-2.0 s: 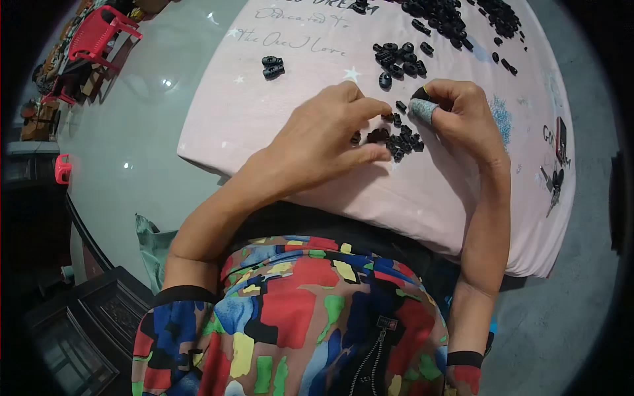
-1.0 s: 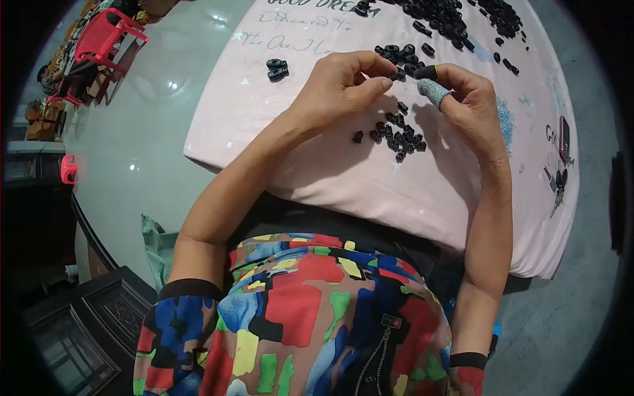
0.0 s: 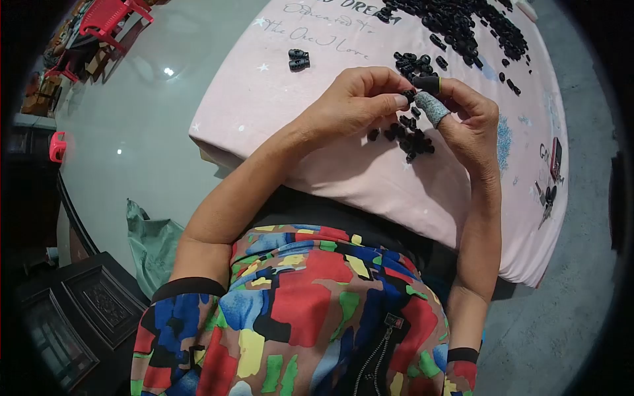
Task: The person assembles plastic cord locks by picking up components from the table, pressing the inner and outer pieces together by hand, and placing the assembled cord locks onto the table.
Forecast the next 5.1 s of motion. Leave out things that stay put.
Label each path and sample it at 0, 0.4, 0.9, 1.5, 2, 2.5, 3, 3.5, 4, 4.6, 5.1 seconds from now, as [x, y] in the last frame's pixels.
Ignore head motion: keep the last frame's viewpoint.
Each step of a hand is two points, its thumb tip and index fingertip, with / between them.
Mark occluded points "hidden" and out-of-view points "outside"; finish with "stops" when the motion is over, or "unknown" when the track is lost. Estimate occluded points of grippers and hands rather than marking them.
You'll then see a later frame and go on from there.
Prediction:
black cord lock inner plunger: hidden hidden hidden hidden [414, 100] [413, 94] [419, 88] [415, 93] [413, 96] [410, 99] [408, 98]
right hand: [431, 101]/[420, 85] [435, 106]/[415, 78] [445, 98]/[430, 80] [432, 119]/[423, 106] [432, 110]/[422, 94] [426, 104]/[415, 85] [429, 96]/[421, 80] [429, 98]/[418, 85] [428, 102]/[417, 88] [420, 102]/[411, 93] [420, 101]/[411, 89]

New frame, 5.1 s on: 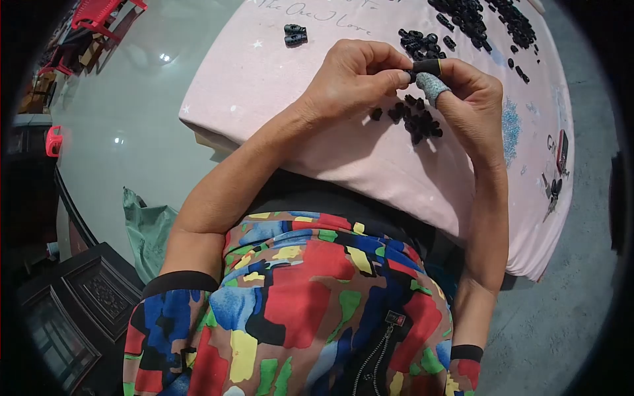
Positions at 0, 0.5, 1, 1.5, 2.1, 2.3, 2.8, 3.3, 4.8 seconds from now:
black cord lock outer shell: [410, 76] [412, 68] [415, 62] [413, 64] [419, 64] [420, 66] [427, 61] [466, 47] [294, 29]
left hand: [406, 79]/[410, 73] [403, 68]/[407, 64] [407, 61]/[413, 62] [409, 61]/[414, 67] [411, 67]/[416, 81] [409, 68]/[417, 76] [412, 61]/[421, 77] [393, 41]/[411, 64] [300, 27]/[293, 20]
right hand: [429, 79]/[419, 66] [426, 76]/[420, 58] [412, 80]/[421, 51] [407, 82]/[415, 52] [420, 80]/[427, 54] [420, 80]/[425, 55] [425, 77]/[431, 56] [482, 55]/[461, 51] [443, 84]/[443, 84]

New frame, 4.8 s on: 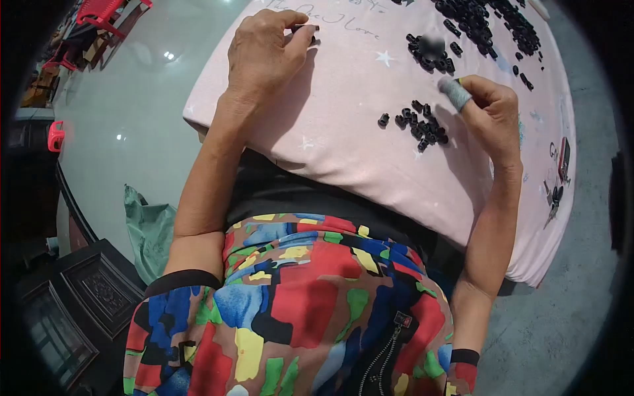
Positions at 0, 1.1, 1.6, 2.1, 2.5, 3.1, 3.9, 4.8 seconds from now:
left hand: [309, 30]/[302, 22] [432, 52]/[433, 40] [423, 84]/[419, 74] [419, 77]/[417, 68] [425, 65]/[427, 56] [430, 59]/[439, 64] [424, 61]/[431, 64] [423, 67]/[427, 64]
right hand: [449, 90]/[449, 90] [506, 93]/[504, 89] [494, 119]/[492, 114] [485, 109]/[478, 99] [466, 98]/[458, 86] [461, 81]/[454, 63] [454, 84]/[448, 64] [449, 84]/[441, 66]

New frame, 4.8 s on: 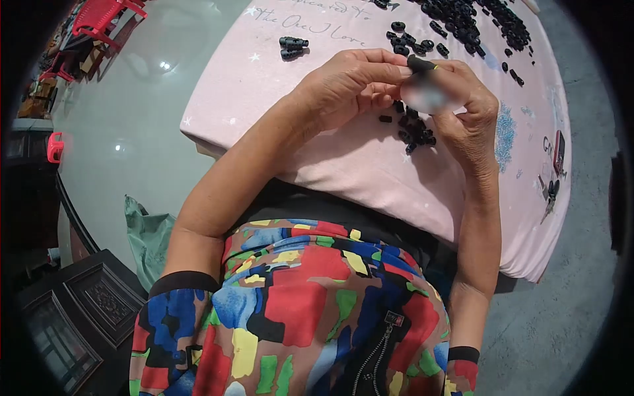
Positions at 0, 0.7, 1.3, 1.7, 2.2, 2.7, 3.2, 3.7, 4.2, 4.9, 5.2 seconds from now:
black cord lock outer shell: [412, 73] [377, 47] [380, 68] [378, 67] [385, 76] [390, 80] [394, 85] [395, 85] [394, 85] [395, 89] [394, 91]
black cord lock inner plunger: hidden hidden hidden hidden [404, 97] [414, 79] [404, 83] [404, 84] [402, 85] [402, 89] [401, 91]
left hand: [405, 71]/[412, 68] [372, 49]/[380, 43] [378, 73]/[385, 65] [377, 70]/[383, 65] [385, 80]/[391, 73] [388, 83]/[392, 76] [393, 89]/[397, 81] [396, 93]/[399, 83] [396, 93]/[398, 83] [394, 96]/[396, 86] [391, 98]/[395, 88]
right hand: [433, 86]/[424, 69] [430, 100]/[420, 85] [421, 112]/[410, 92] [429, 103]/[421, 91] [420, 106]/[416, 89] [424, 87]/[413, 71] [417, 93]/[406, 79] [416, 91]/[408, 79] [416, 92]/[408, 80] [413, 95]/[407, 88] [415, 101]/[408, 90]

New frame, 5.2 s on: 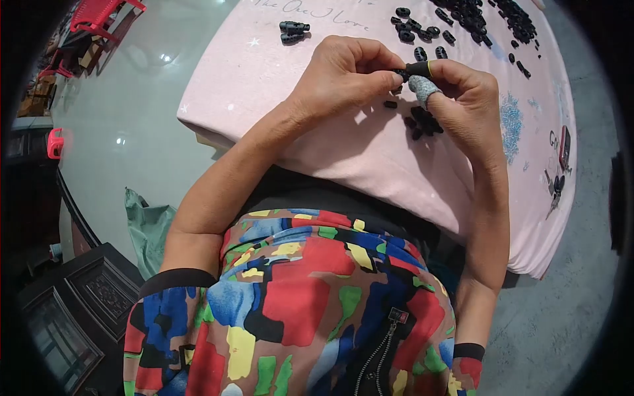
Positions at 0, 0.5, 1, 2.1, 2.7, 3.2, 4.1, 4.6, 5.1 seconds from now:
black cord lock outer shell: [400, 75] [402, 68] [404, 81] [405, 66] [402, 71] [404, 70] [408, 77] [409, 69] [409, 62]
left hand: [398, 82]/[401, 72] [401, 74]/[404, 66] [403, 88]/[405, 82] [402, 70]/[406, 62] [399, 76]/[402, 70] [400, 75]/[404, 67] [406, 82]/[410, 74] [408, 72]/[409, 69] [402, 66]/[406, 63]
right hand: [423, 86]/[415, 74] [423, 76]/[416, 70] [424, 87]/[416, 83] [428, 76]/[419, 58] [424, 83]/[419, 68] [423, 77]/[412, 65] [430, 89]/[420, 73] [430, 82]/[421, 62] [424, 68]/[424, 48]

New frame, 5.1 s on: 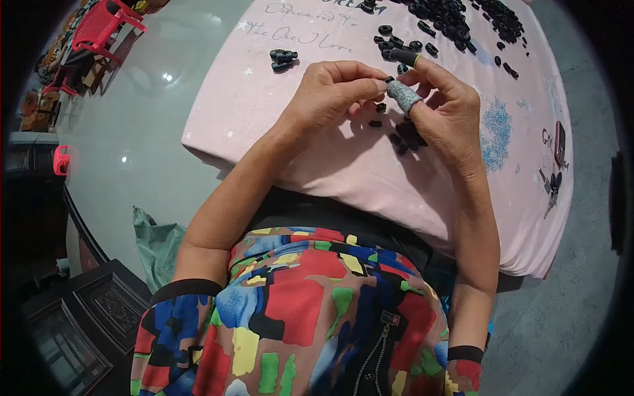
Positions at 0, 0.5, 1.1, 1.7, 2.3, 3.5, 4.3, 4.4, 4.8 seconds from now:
black cord lock outer shell: [388, 82] [389, 76] [394, 83] [400, 77] [395, 87] [413, 65] [391, 90] [384, 89] [286, 54]
left hand: [381, 87]/[387, 83] [383, 77]/[389, 74] [391, 78]/[397, 79] [386, 77]/[398, 83] [388, 89]/[396, 91] [364, 68]/[383, 79] [380, 82]/[390, 99] [376, 83]/[385, 99] [286, 60]/[280, 52]
right hand: [403, 87]/[402, 67] [393, 99]/[396, 68] [404, 102]/[401, 68] [410, 94]/[409, 62] [403, 101]/[400, 76] [409, 82]/[406, 65] [400, 105]/[391, 70] [396, 104]/[386, 69] [410, 107]/[407, 95]

